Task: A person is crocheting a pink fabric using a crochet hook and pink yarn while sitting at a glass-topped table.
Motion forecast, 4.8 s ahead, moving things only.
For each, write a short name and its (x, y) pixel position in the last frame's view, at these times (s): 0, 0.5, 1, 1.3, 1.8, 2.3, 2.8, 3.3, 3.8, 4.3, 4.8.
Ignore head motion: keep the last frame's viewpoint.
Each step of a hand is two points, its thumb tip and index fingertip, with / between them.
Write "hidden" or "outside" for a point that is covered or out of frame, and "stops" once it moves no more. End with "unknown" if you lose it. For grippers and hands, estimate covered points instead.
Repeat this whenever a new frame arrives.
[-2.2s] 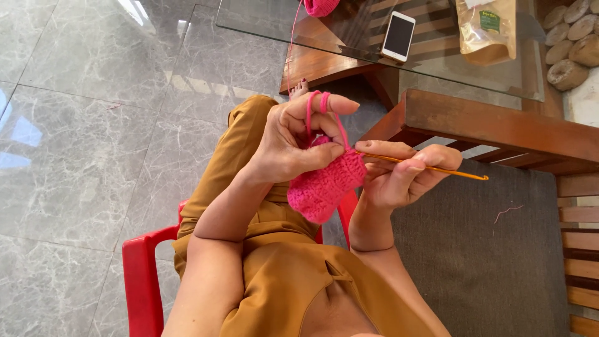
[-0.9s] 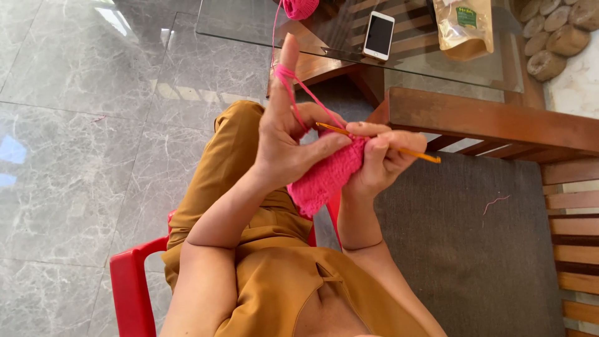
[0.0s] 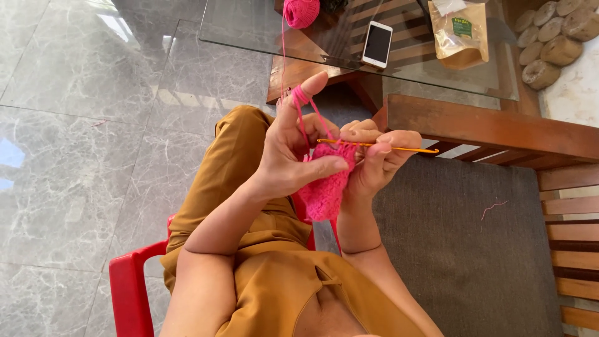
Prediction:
pink crocheted fabric: (328, 183) (319, 177) (308, 182) (295, 188) (306, 182) (330, 166) (348, 147) (329, 169) (334, 164) (352, 139) (323, 166)
orange crochet hook: (378, 146) (382, 144) (398, 157) (398, 156) (388, 141) (375, 124) (391, 158) (385, 127) (401, 142) (377, 182) (393, 168)
left hand: (343, 152)/(319, 78) (334, 150)/(298, 66) (324, 153)/(313, 76) (314, 160)/(329, 117) (330, 165)/(333, 109) (335, 146)/(320, 83) (351, 149)/(337, 103) (335, 158)/(329, 108) (333, 157)/(334, 117) (336, 131)/(329, 110) (330, 156)/(326, 110)
right hand: (384, 144)/(383, 142) (391, 147)/(388, 139) (399, 160)/(398, 151) (397, 159)/(396, 152) (393, 139)/(385, 136) (385, 121)/(385, 121) (391, 154)/(391, 147) (397, 125)/(392, 121) (402, 137)/(401, 140) (363, 174)/(371, 164) (393, 168)/(393, 165)

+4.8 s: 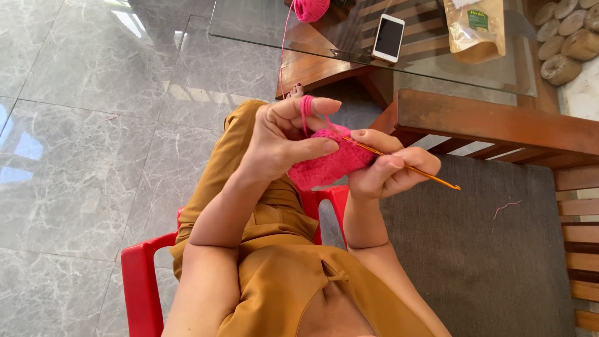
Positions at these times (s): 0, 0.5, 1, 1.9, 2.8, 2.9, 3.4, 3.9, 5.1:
pink crocheted fabric: (329, 161) (336, 174) (336, 174) (330, 170) (332, 177) (334, 181) (336, 163) (329, 180) (328, 188)
orange crochet hook: (401, 163) (405, 143) (372, 136) (403, 160) (407, 153) (400, 144) (368, 148) (405, 154) (408, 153)
left hand: (336, 150)/(333, 103) (333, 150)/(341, 143) (345, 149)/(289, 63) (333, 146)/(296, 56) (337, 149)/(337, 87) (337, 151)/(328, 70) (347, 140)/(344, 121) (339, 153)/(305, 58) (331, 169)/(339, 101)
right hand: (401, 163)/(401, 160) (401, 136)/(401, 141) (379, 135)/(388, 136) (402, 161)/(405, 155) (410, 147)/(408, 147) (406, 137)/(402, 138) (364, 152)/(381, 153) (414, 156)/(404, 150) (407, 148)/(409, 149)

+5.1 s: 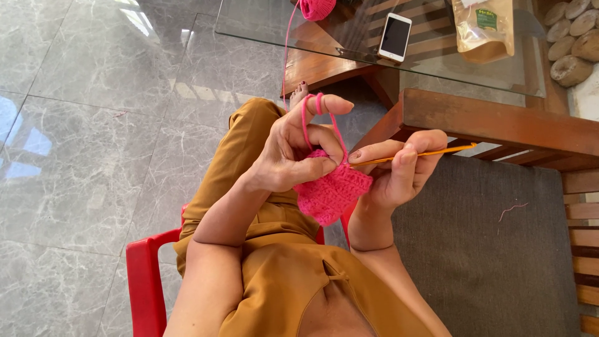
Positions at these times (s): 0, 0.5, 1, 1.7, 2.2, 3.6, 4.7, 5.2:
pink crocheted fabric: (330, 189) (333, 190) (337, 183) (336, 187) (332, 172) (311, 176) (316, 185) (347, 162)
orange crochet hook: (412, 155) (405, 150) (414, 155) (396, 144) (368, 140) (405, 169) (393, 154) (389, 118)
left hand: (334, 171)/(343, 102) (339, 165)/(337, 101) (341, 157)/(339, 115) (342, 149)/(337, 106) (351, 136)/(315, 66) (330, 158)/(317, 74) (336, 161)/(344, 124) (342, 139)/(297, 56)
right hand: (411, 151)/(413, 152) (415, 146)/(415, 144) (424, 151)/(425, 150) (405, 142)/(406, 139) (365, 138)/(375, 138) (391, 168)/(405, 165) (387, 154)/(392, 146) (394, 110)/(391, 115)

